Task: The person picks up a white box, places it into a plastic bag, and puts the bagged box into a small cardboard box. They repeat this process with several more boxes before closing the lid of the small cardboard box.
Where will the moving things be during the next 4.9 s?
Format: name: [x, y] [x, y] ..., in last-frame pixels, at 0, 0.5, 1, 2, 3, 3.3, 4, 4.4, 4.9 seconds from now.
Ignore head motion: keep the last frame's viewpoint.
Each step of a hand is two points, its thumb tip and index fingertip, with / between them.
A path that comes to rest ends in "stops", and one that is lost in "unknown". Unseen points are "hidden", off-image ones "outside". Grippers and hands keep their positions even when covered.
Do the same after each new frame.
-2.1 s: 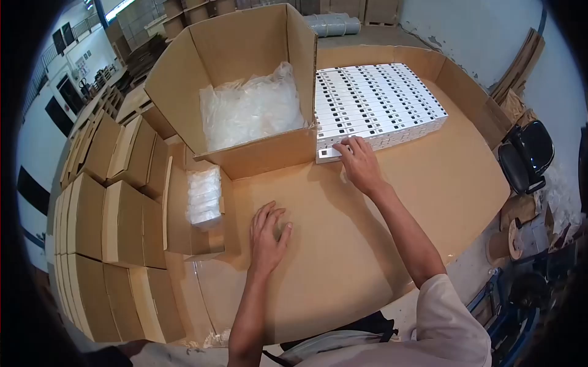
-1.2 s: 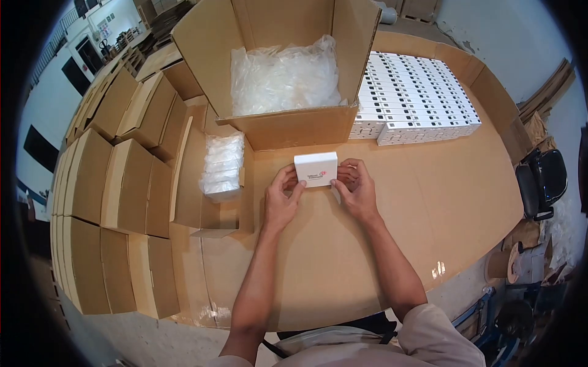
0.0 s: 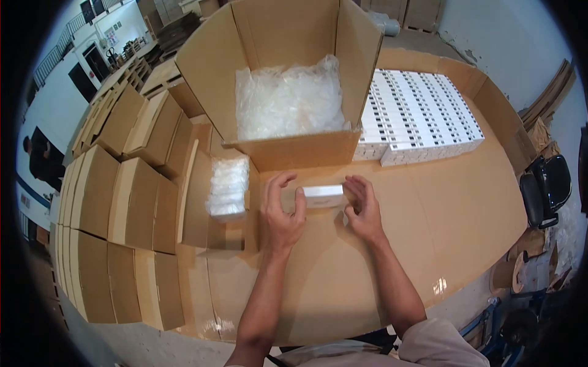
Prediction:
clear plastic bag: hidden hidden [298, 59] [313, 237] [327, 226] [318, 227] [320, 241] stops
left hand: [299, 190]/[292, 174] [305, 96]/[309, 87] [294, 58]/[290, 52] [286, 222]/[282, 217] [306, 227]/[304, 234] [288, 223]/[290, 224] [315, 232]/[301, 224] [323, 236]/[304, 224] [330, 244]/[318, 231]
right hand: [349, 205]/[353, 178] [355, 199]/[357, 184] [355, 199]/[357, 183] [328, 224]/[327, 222] [352, 215]/[345, 220] [341, 220]/[340, 226] [340, 218]/[340, 227] [334, 234]/[339, 224] [336, 238]/[337, 233]

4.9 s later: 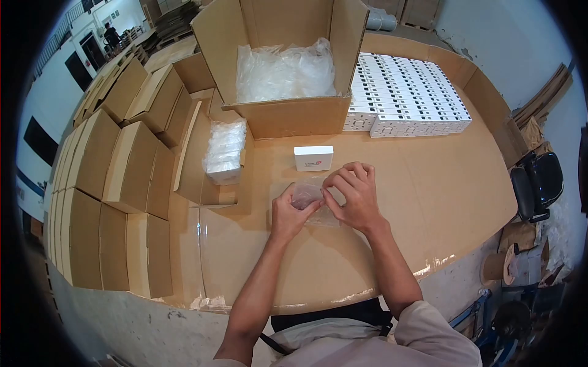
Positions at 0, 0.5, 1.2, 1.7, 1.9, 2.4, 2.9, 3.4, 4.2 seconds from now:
small white box with red logo: [313, 158] [313, 158] [314, 156] [330, 136] [324, 143] [323, 157] [326, 161] [324, 165] [309, 166]
left hand: [321, 203]/[309, 190] [320, 202]/[311, 190] [320, 200]/[308, 183] [319, 201]/[308, 184] [320, 200]/[308, 184] [320, 200]/[307, 183] [319, 200]/[308, 186] [320, 199]/[308, 186] [295, 179]/[294, 177]
right hand: [326, 192]/[328, 185] [315, 184]/[312, 176] [327, 163]/[327, 150] [348, 150]/[353, 145] [346, 154]/[351, 149] [347, 158]/[350, 151] [349, 157]/[354, 151] [344, 159]/[349, 150] [322, 178]/[327, 152]

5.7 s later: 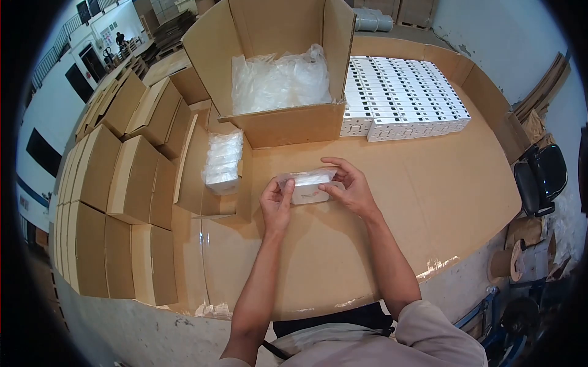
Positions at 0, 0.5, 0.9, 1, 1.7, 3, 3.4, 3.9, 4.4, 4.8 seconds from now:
small white box with red logo: [310, 189] [308, 186] [309, 187] [309, 188] [310, 186] [310, 188] [309, 187] [308, 187] [267, 170] [218, 175]
clear plastic bag: [308, 187] [307, 188] [308, 188] [307, 187] [308, 186] [310, 189] [309, 189] [308, 188] [265, 169] [216, 173]
left hand: [291, 181]/[293, 178] [297, 189]/[294, 184] [298, 185]/[293, 181] [294, 182]/[290, 181] [293, 179]/[286, 181] [302, 190]/[295, 178] [302, 191]/[294, 178] [302, 194]/[288, 174] [290, 271]/[276, 246] [285, 273]/[274, 252]
right hand: [321, 184]/[323, 162] [323, 186]/[319, 181] [323, 181]/[323, 181] [323, 179]/[329, 180] [325, 194]/[319, 184] [322, 189]/[319, 177] [322, 189]/[319, 171] [326, 188]/[321, 177] [288, 176]/[289, 159] [237, 179]/[236, 164]

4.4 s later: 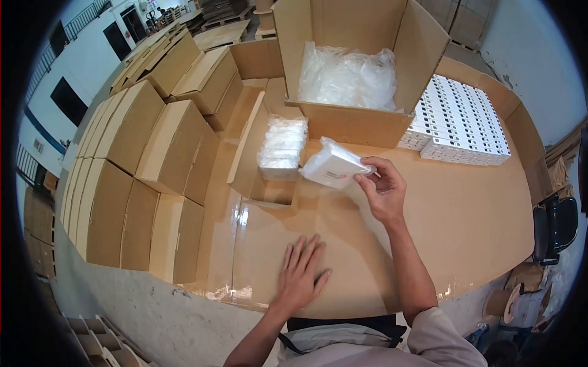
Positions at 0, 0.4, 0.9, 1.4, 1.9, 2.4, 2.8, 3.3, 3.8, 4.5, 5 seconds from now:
small white box with red logo: [334, 167] [280, 161] [270, 170] [272, 174] stops
clear plastic bag: [333, 165] [278, 159] [269, 168] [272, 172] stops
small white box with red logo: [435, 150] [435, 150] [435, 150] [435, 150] [435, 150] [435, 150] [435, 150] [436, 159] [419, 162] [368, 158] [366, 163]
left hand: [329, 271]/[322, 244] [324, 272]/[318, 250] [322, 271]/[317, 249] [322, 271]/[318, 249] [325, 268]/[320, 246] [358, 210]/[354, 189] [363, 186]/[360, 166] [363, 185]/[362, 165] [360, 182]/[359, 168] [351, 164]/[351, 153] [350, 172]/[346, 158]
right hand: [356, 178]/[361, 161] [302, 170]/[305, 154] [291, 176]/[285, 167] [287, 178]/[284, 167] [284, 186]/[285, 169] [414, 175]/[425, 151] [438, 171]/[450, 148] [451, 167]/[454, 153] [434, 166]/[435, 154] [381, 175]/[384, 165] [380, 174]/[388, 165]

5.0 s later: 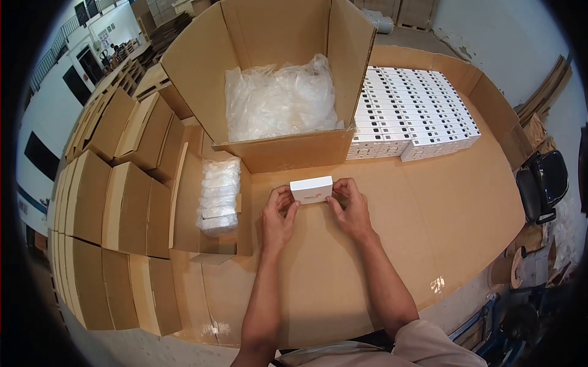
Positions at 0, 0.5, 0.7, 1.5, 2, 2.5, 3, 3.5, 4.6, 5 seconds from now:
clear plastic bag: hidden hidden hidden hidden [255, 59] [309, 208] [321, 236] [319, 239] [324, 235] [313, 216]
left hand: [296, 203]/[289, 189] [296, 204]/[289, 190] [295, 206]/[286, 185] [247, 93]/[243, 88] [245, 56]/[247, 53] [298, 195]/[285, 185] [305, 222]/[305, 223] [293, 218]/[297, 223] [304, 234]/[313, 224] [303, 225]/[305, 222]
right hand: [330, 198]/[336, 187] [330, 199]/[336, 187] [331, 201]/[335, 187] [342, 201]/[344, 181] [345, 201]/[347, 183] [352, 213]/[353, 203] [334, 216]/[332, 225] [343, 210]/[340, 224] [341, 211]/[338, 219] [331, 222]/[332, 216]

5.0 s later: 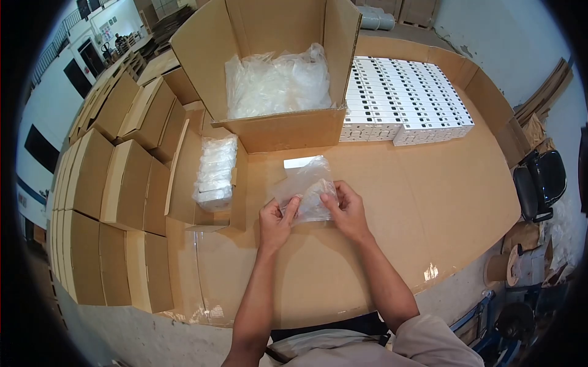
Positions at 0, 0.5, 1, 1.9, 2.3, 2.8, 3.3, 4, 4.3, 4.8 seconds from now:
small white box with red logo: [303, 167] [303, 167] [303, 167] [303, 167] [303, 167] [304, 168] [324, 144] [316, 152] [315, 155] [313, 159]
clear plastic bag: [304, 191] [309, 211] [311, 217] [299, 214] [301, 213] [308, 207] stops
left hand: [295, 200]/[297, 198] [299, 198]/[298, 197] [310, 209]/[302, 200] [311, 213]/[303, 198] stops
right hand: [321, 195]/[323, 190] [328, 187]/[327, 191] [323, 199]/[328, 186] [311, 215]/[310, 204] [306, 205]/[302, 197] [322, 172]/[321, 156] [342, 156]/[347, 150] [338, 162]/[343, 157] [337, 164]/[342, 159] [337, 167]/[342, 162]

